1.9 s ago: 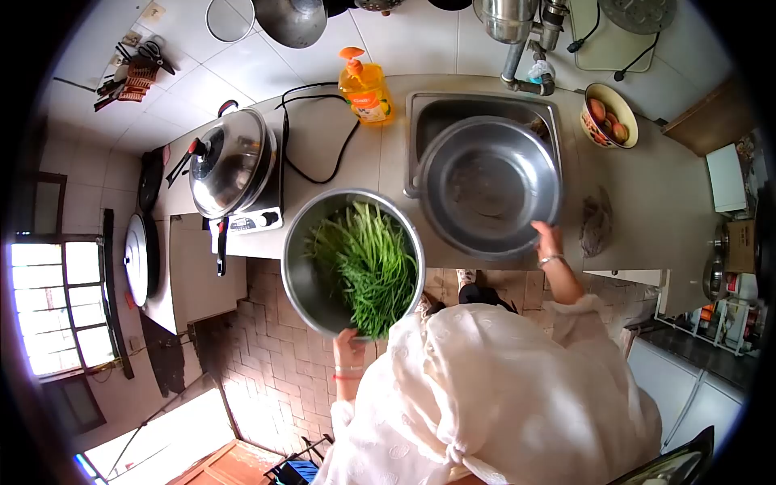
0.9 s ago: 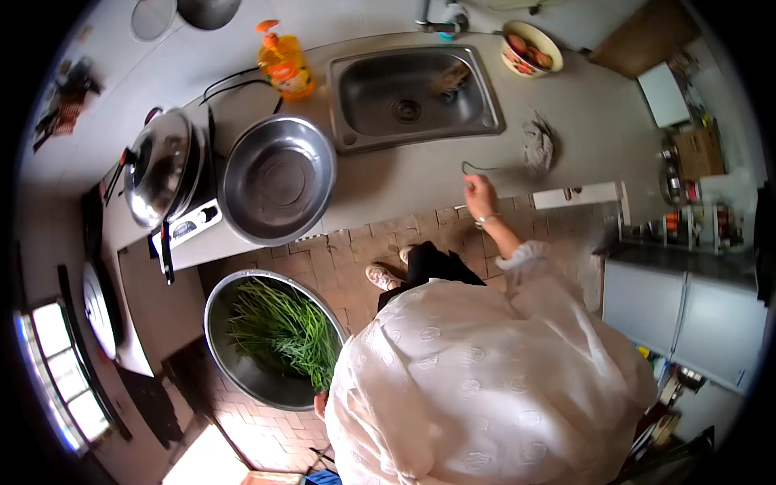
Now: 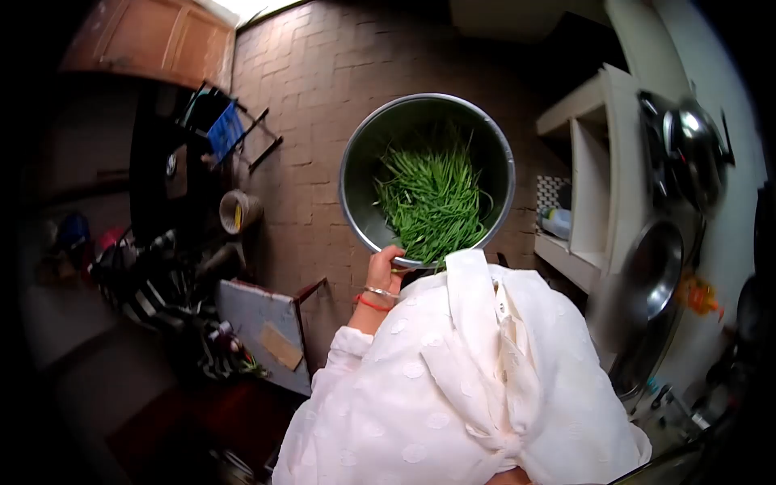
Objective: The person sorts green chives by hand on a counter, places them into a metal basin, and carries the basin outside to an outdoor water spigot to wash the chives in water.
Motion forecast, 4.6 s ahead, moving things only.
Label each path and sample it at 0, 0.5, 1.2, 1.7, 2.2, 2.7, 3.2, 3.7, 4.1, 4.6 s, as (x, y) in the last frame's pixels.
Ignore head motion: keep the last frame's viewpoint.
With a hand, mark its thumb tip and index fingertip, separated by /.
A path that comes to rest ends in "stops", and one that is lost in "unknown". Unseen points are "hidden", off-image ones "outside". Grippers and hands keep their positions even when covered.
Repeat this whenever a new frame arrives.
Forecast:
deep metal basin: (427, 181) (288, 104) (215, 36) outside outside outside outside outside outside outside
bunch of green chives: (432, 201) (294, 114) (219, 37) outside outside outside outside outside outside outside
left hand: (398, 249)/(399, 250) (291, 155)/(292, 156) (213, 59)/(213, 57) outside outside outside outside outside outside outside
right hand: (588, 322)/(587, 327) (511, 137)/(511, 142) outside outside outside outside outside outside outside outside

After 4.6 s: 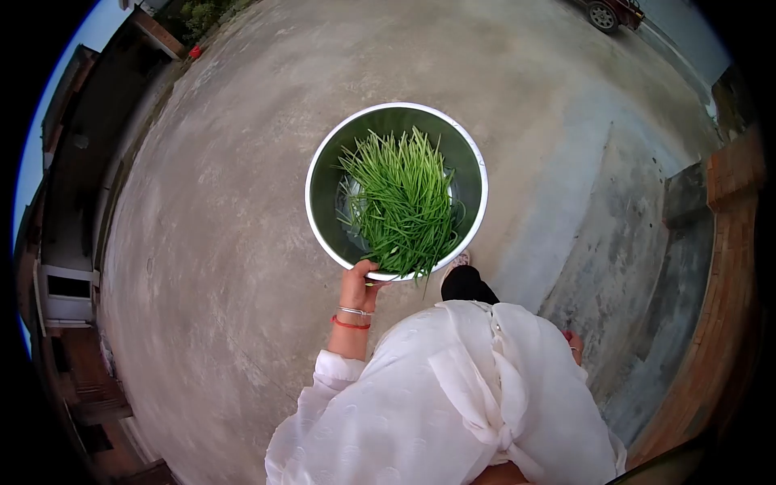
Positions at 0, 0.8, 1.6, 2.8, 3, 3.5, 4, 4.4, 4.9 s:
deep metal basin: (396, 192) (576, 45) (629, 25) (668, 26) (671, 28) (690, 44) (703, 62) (715, 73) (727, 93)
bunch of green chives: (400, 201) (575, 47) (627, 25) (663, 24) (668, 27) (686, 41) (700, 59) (712, 71) (724, 91)
left hand: (374, 265)/(378, 261) (561, 53)/(557, 52) (617, 19)/(616, 22) (658, 16)/(658, 17) (662, 19)/(662, 21) (681, 33)/(681, 34) (696, 50)/(696, 52) (708, 62)/(708, 64) (721, 81)/(721, 83)
right hand: (571, 327)/(567, 327) (590, 52)/(588, 56) (632, 37)/(630, 42) (667, 30)/(669, 33) (676, 39)/(678, 41) (689, 44)/(689, 47) (704, 65)/(704, 66) (717, 80)/(715, 81) (729, 101)/(726, 100)

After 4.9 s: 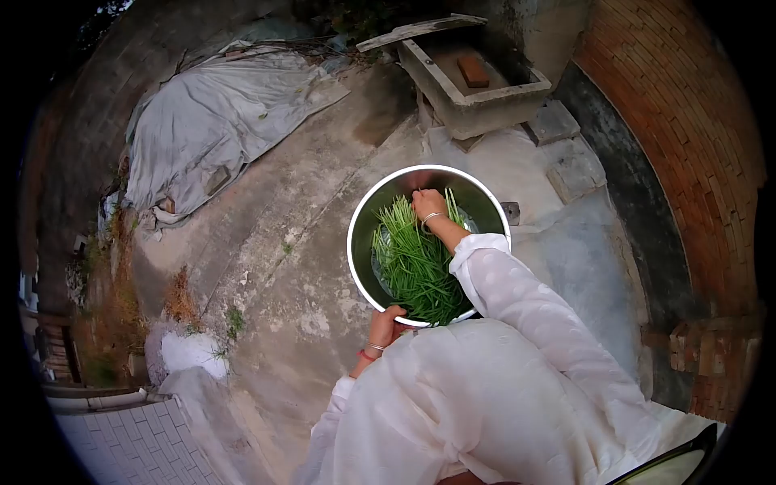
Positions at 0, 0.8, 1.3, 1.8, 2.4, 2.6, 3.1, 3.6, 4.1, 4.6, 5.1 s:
deep metal basin: (428, 246) (354, 52) (352, 23) (385, 10) (434, 13) (449, 18) (469, 26) stops
bunch of green chives: (418, 259) (353, 60) (352, 31) (385, 17) (432, 18) (445, 23) (465, 30) (466, 30) (466, 30) (469, 42) (469, 36)
wooden plank: (420, 30) (420, 30) (420, 30) (440, 25) (481, 29) (489, 21) (420, 27) stops
left hand: (402, 310)/(405, 304) (328, 76)/(332, 77) (328, 45)/(330, 46) (361, 24)/(361, 29) (405, 20)/(407, 22) (419, 23)/(422, 24) (443, 24)/(443, 27) (443, 8)/(446, 6) (448, 12)/(452, 14) (478, 32)/(474, 26) (479, 25)/(481, 27)
right hand: (414, 192)/(414, 206) (409, 17)/(409, 22) (428, 31)/(431, 34) (437, 29)/(437, 32) (456, 50)/(454, 53) (469, 59)/(465, 61) (499, 45)/(497, 46) outside outside (520, 24)/(522, 27) (496, 22)/(494, 23)

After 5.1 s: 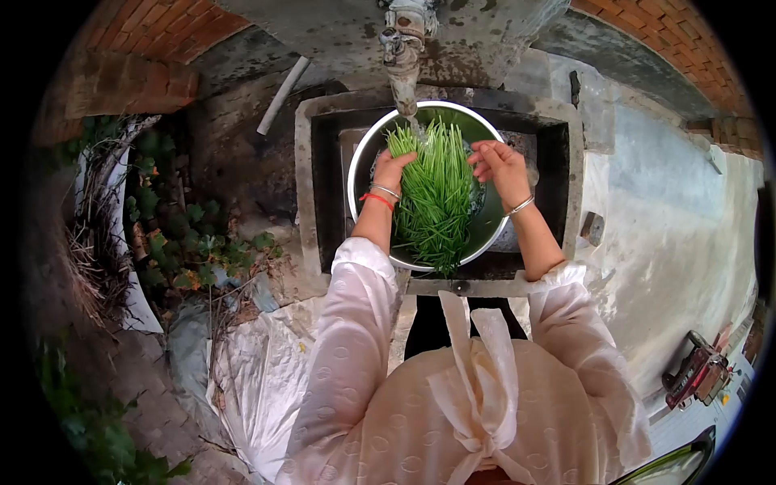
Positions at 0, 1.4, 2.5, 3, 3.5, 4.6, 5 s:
bunch of green chives: (434, 192) (417, 184) stops
left hand: (414, 153)/(411, 143) (414, 160)/(412, 141) (415, 173)/(419, 167) (419, 182)/(425, 172) (420, 179)/(415, 183) (416, 166)/(418, 149) (414, 172)/(414, 146)
right hand: (485, 147)/(475, 148) (422, 149)/(416, 150) (406, 146)/(403, 145) (400, 149)/(395, 150) (416, 138)/(403, 140) (438, 125)/(435, 128) (405, 159)/(412, 157)

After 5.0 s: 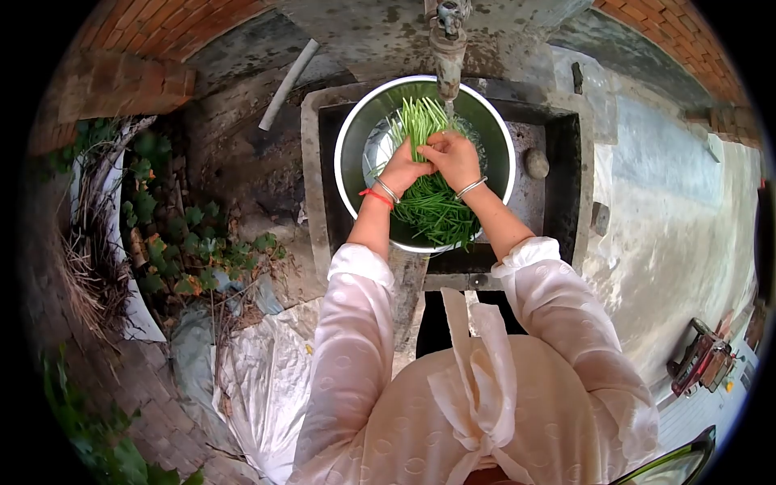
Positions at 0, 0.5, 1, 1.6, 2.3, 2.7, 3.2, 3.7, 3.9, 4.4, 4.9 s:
bunch of green chives: (433, 177) (432, 173) (430, 174) (426, 173) (423, 173) (427, 180) (429, 172) (415, 171) (417, 185) (423, 183) (414, 176)
left hand: (436, 162)/(435, 135) (429, 146)/(427, 135) (419, 150)/(415, 139) (417, 147)/(418, 136) (409, 137)/(383, 129) (395, 119)/(405, 120) (371, 133)/(395, 122) (381, 117)/(375, 119) (369, 115)/(393, 117) (393, 128)/(410, 120) (395, 121)/(394, 120)
right hand: (426, 149)/(433, 147) (439, 139)/(437, 144) (454, 129)/(453, 138) (433, 144)/(430, 146) (420, 135)/(434, 123) (411, 109)/(420, 103) (385, 134)/(398, 114) (431, 98)/(432, 107) (379, 136)/(387, 122) (403, 122)/(408, 104) (426, 112)/(431, 120)

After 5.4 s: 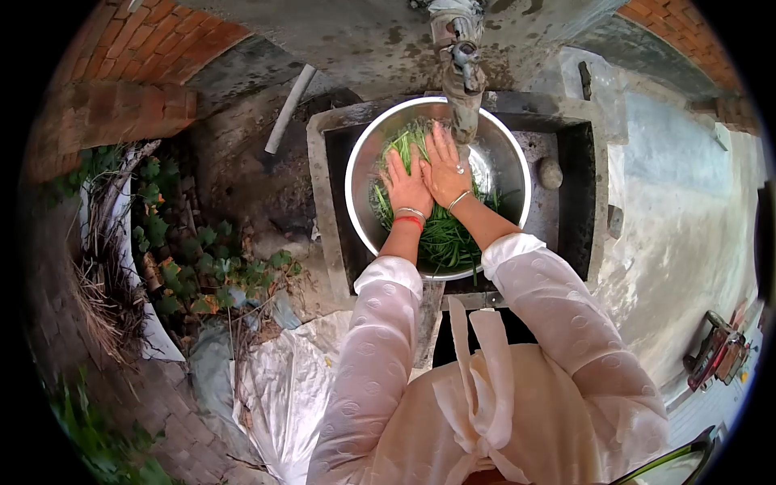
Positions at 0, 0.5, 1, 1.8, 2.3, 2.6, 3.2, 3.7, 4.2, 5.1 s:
bunch of green chives: (434, 206) (429, 197) (439, 221) (442, 203) (437, 205) (425, 199) (449, 211) (455, 204) (435, 201) (430, 201)
left hand: (427, 169)/(412, 145) (376, 152)/(379, 152) (395, 161)/(410, 153) (412, 161)/(385, 140) (422, 180)/(420, 152) (377, 147)/(383, 148) (405, 165)/(420, 149) (388, 168)/(412, 152) (411, 167)/(385, 139) (414, 189)/(414, 179)
right hand: (426, 163)/(433, 133) (453, 125)/(450, 129) (411, 152)/(404, 143) (457, 143)/(469, 124) (431, 167)/(435, 143) (436, 119)/(438, 125) (407, 164)/(410, 143) (397, 177)/(406, 151) (452, 143)/(470, 125) (416, 157)/(422, 153)

